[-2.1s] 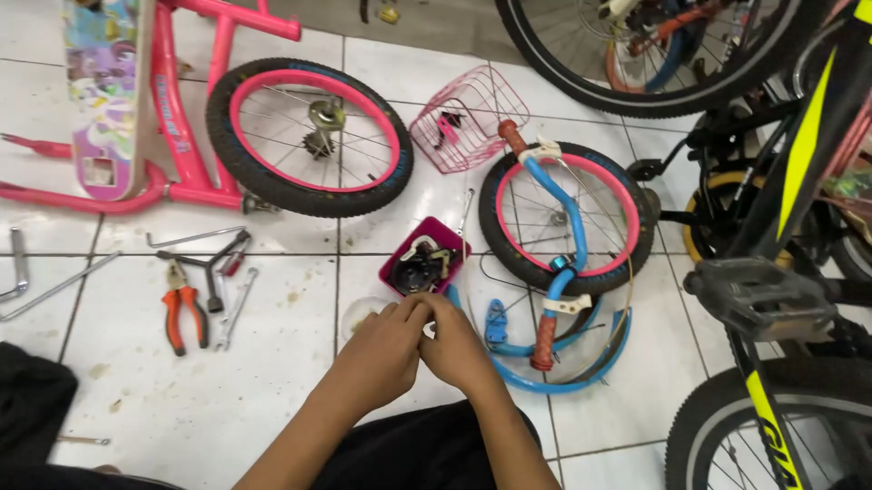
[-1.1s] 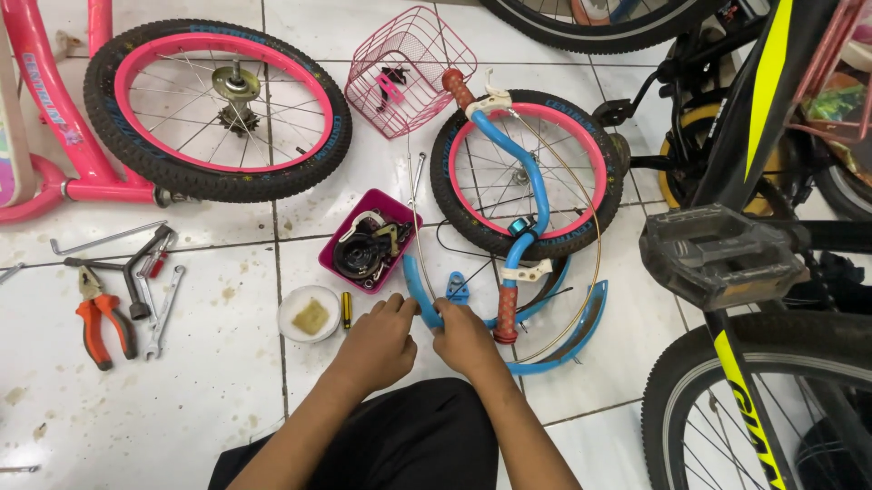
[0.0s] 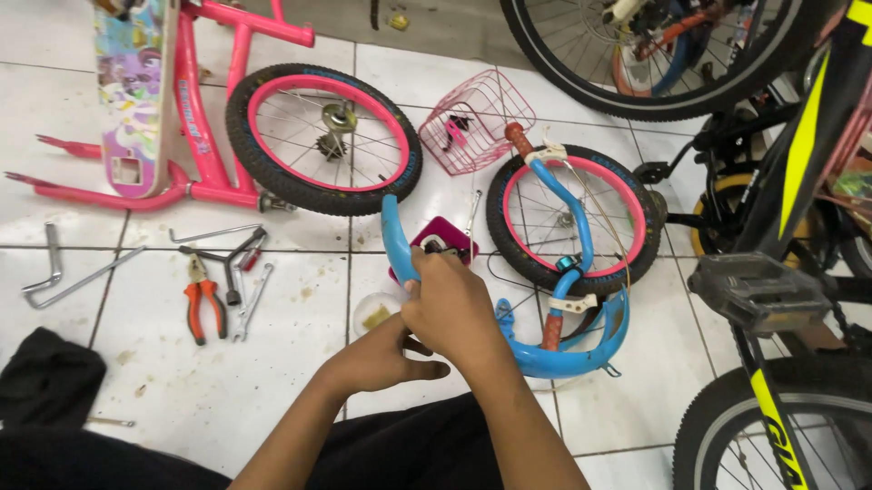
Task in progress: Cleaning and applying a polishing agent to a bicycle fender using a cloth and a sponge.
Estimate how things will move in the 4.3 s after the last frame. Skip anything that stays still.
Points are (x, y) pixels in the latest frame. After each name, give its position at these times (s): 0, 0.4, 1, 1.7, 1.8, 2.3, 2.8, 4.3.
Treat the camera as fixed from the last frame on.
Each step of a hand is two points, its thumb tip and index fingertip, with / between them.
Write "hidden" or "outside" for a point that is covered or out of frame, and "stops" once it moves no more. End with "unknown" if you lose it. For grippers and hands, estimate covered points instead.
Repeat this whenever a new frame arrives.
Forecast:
long blue bicycle fender: (515, 355) (533, 370) (481, 293) (555, 272) (554, 280) (562, 394) (570, 411) (590, 421)
left hand: (433, 372)/(438, 327) (437, 346)/(451, 301) (452, 290)/(447, 258) (543, 293)/(514, 275) (539, 296)/(501, 270) (542, 347)/(511, 309) (556, 358)/(538, 310) (589, 378)/(556, 315)
right hand: (417, 287)/(420, 256) (432, 270)/(441, 249) (463, 357)/(486, 320) (511, 310)/(526, 282) (511, 319)/(526, 278) (526, 372)/(547, 345) (652, 461)/(646, 432) (616, 446)/(602, 429)

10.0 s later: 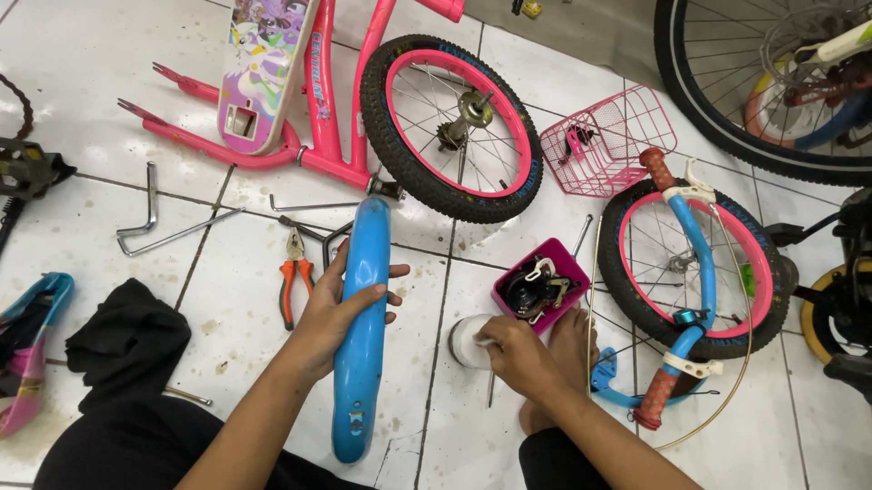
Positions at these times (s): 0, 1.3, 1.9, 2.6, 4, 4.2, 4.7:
long blue bicycle fender: (361, 332) (361, 330) (369, 334) (337, 341) (342, 326) (334, 341) (370, 351)
small yellow sponge: (484, 342) hidden hidden (493, 302) (490, 305) (479, 306) (471, 306)
left hand: (381, 291)/(360, 234) (382, 284)/(356, 237) (401, 308)/(383, 230) (394, 309)/(386, 228) (350, 355)/(361, 342) (337, 379)/(352, 356) (388, 385)/(372, 365)
right hand: (491, 345)/(477, 340) (483, 351)/(478, 348) (485, 350)/(475, 331) (486, 311)/(484, 290) (491, 319)/(517, 251) (485, 318)/(505, 239) (478, 305)/(479, 257)

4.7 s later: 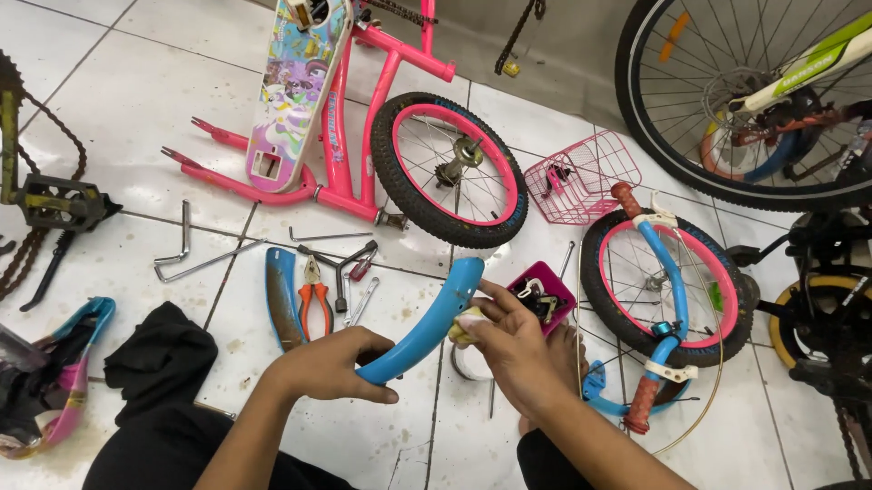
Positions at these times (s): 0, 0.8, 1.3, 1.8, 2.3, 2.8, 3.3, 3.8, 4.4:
long blue bicycle fender: (373, 370) (376, 355) (376, 356) (378, 362) (372, 359) (367, 353) stops
small yellow sponge: (465, 325) (457, 308) (437, 312) (458, 284) (471, 272) (462, 286) (460, 293) (482, 273) (403, 319)
left hand: (391, 402)/(375, 384) (366, 382)/(372, 376) (371, 385)/(371, 377) (366, 391)/(372, 381) (363, 387)/(366, 378) (361, 381)/(362, 374) (362, 382)/(355, 374) (364, 386)/(357, 377) (365, 380)/(367, 377)
right hand: (470, 323)/(470, 282) (455, 322)/(449, 314) (446, 334)/(432, 309) (463, 312)/(451, 288) (477, 298)/(476, 271) (463, 310)/(460, 288) (465, 318)/(460, 294) (486, 297)/(483, 266) (418, 346)/(399, 325)

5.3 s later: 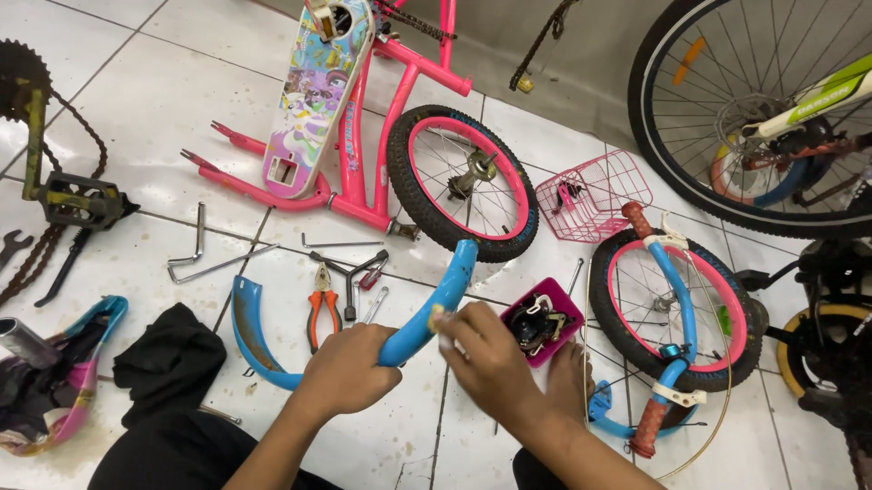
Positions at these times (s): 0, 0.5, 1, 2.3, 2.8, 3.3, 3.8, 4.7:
small yellow sponge: (437, 318) (451, 301) (425, 325) (422, 334) (411, 334) (444, 308) (434, 320) (487, 293)
left hand: (387, 380)/(381, 379) (390, 382)/(384, 382) (386, 383)/(383, 382) (382, 396)/(378, 396) (386, 389)/(383, 384) (387, 385)/(384, 381) (384, 389)/(385, 386) (384, 403)/(384, 397)
right hand: (443, 339)/(434, 318) (461, 326)/(448, 302) (439, 361)/(417, 327) (442, 352)/(421, 331) (429, 364)/(410, 340) (452, 335)/(436, 303) (447, 341)/(431, 320) (493, 316)/(483, 280)

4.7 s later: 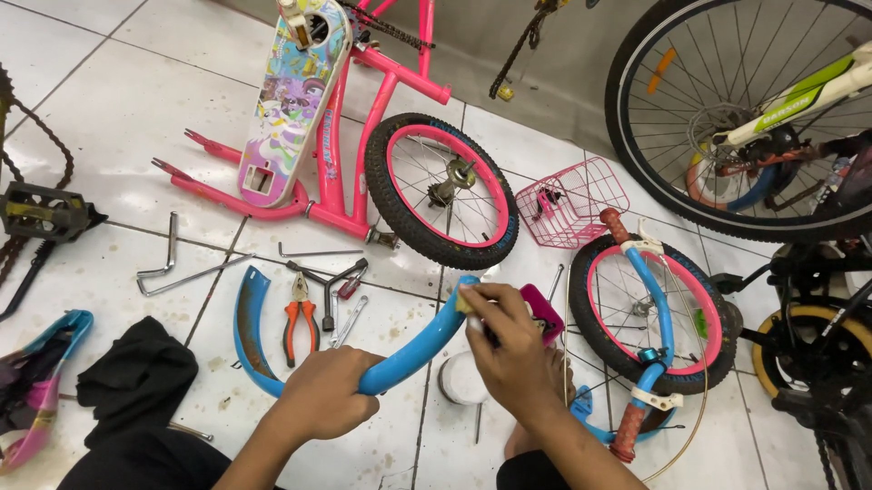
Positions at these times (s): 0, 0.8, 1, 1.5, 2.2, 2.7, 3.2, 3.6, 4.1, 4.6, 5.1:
small yellow sponge: (465, 299) (467, 294) (417, 332) (404, 333) (397, 359) (449, 305) (461, 302) (462, 292) (460, 290) (454, 306) (463, 294)
left hand: (363, 413)/(364, 408) (360, 411)/(363, 408) (364, 409)/(370, 400) (365, 401)/(367, 392) (365, 396)/(362, 393) (362, 404)/(361, 401) (363, 400)/(360, 399) stops
right hand: (472, 323)/(461, 287) (475, 322)/(459, 286) (433, 352)/(414, 330) (417, 352)/(399, 329) (414, 381)/(392, 354) (448, 325)/(446, 300) (459, 323)/(460, 309) (460, 314)/(467, 297) (453, 305)/(459, 292) (446, 320)/(452, 306) (458, 309)/(468, 294)

